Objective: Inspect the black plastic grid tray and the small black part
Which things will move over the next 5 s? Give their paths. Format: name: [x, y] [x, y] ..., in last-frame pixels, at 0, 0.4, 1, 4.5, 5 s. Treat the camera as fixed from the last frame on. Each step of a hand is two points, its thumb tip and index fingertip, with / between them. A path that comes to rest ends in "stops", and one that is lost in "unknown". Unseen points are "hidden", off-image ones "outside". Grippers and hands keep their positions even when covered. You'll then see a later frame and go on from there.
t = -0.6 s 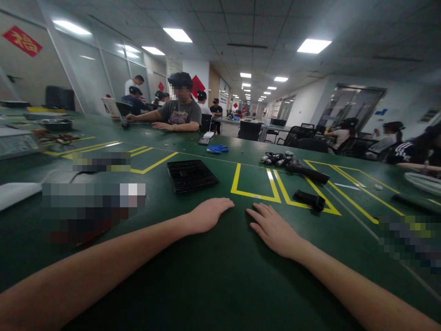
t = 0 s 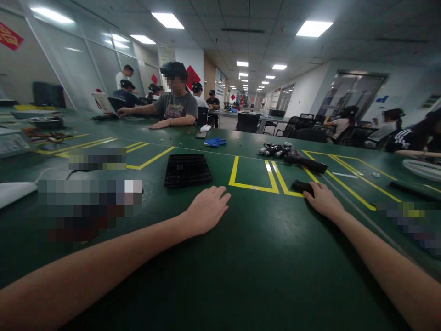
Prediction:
black plastic grid tray: [188, 170] [188, 170] [188, 168] [249, 206] [239, 195]
left hand: [226, 208]/[229, 199] [204, 177]/[204, 177] [185, 171]/[182, 169] [230, 195]/[222, 205] [224, 198]/[223, 195]

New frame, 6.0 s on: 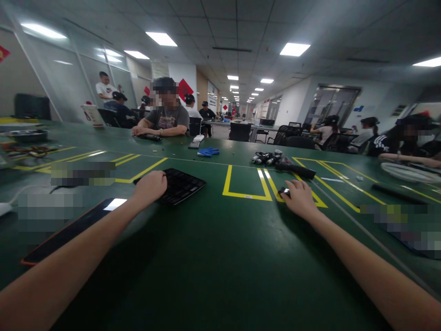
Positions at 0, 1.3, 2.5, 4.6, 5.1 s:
black plastic grid tray: [176, 185] [171, 184] [246, 227] [246, 228] [234, 215]
left hand: [169, 178]/[168, 178] [192, 191]/[194, 192] [227, 227]/[224, 213] [223, 219]/[216, 228] [216, 218]/[214, 213]

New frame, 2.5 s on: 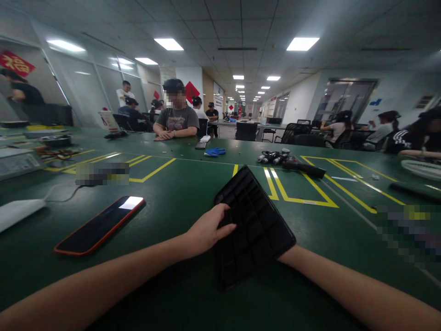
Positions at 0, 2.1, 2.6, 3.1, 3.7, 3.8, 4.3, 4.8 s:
black plastic grid tray: [252, 225] [251, 226] [240, 213] [230, 203] [192, 188] stops
left hand: [233, 224]/[230, 211] [229, 217]/[223, 225] [223, 215]/[221, 211] [216, 208]/[209, 203] [203, 197]/[210, 187] [215, 214]/[229, 204] [244, 270]/[255, 267] [223, 224]/[224, 226]

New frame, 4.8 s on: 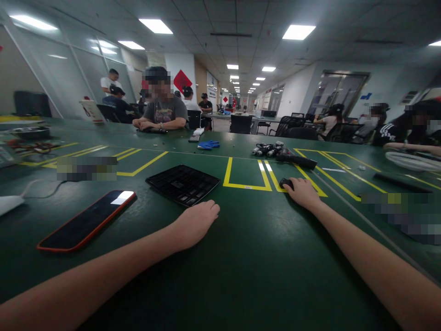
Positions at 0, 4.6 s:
black plastic grid tray: [183, 184] [173, 169]
left hand: [216, 216]/[216, 218] [177, 167]/[170, 171]

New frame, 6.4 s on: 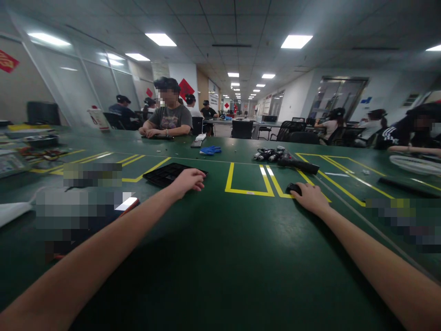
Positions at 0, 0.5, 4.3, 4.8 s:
black plastic grid tray: [174, 175] [181, 178] [245, 214] [240, 210]
left hand: [199, 179]/[203, 179] [180, 178]/[171, 181] [226, 206]/[220, 215] [221, 202]/[218, 201]

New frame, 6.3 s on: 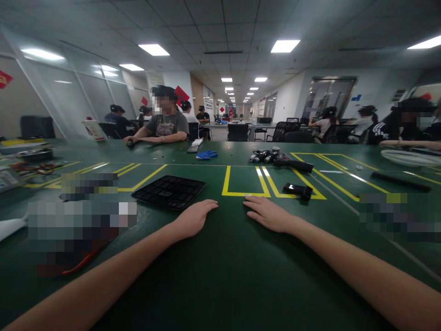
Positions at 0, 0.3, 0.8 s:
left hand: [208, 212]/[220, 208] [229, 247]/[237, 245] [201, 212]/[200, 216]
right hand: [249, 213]/[243, 202] [287, 188]/[288, 181] [290, 190]/[292, 185]

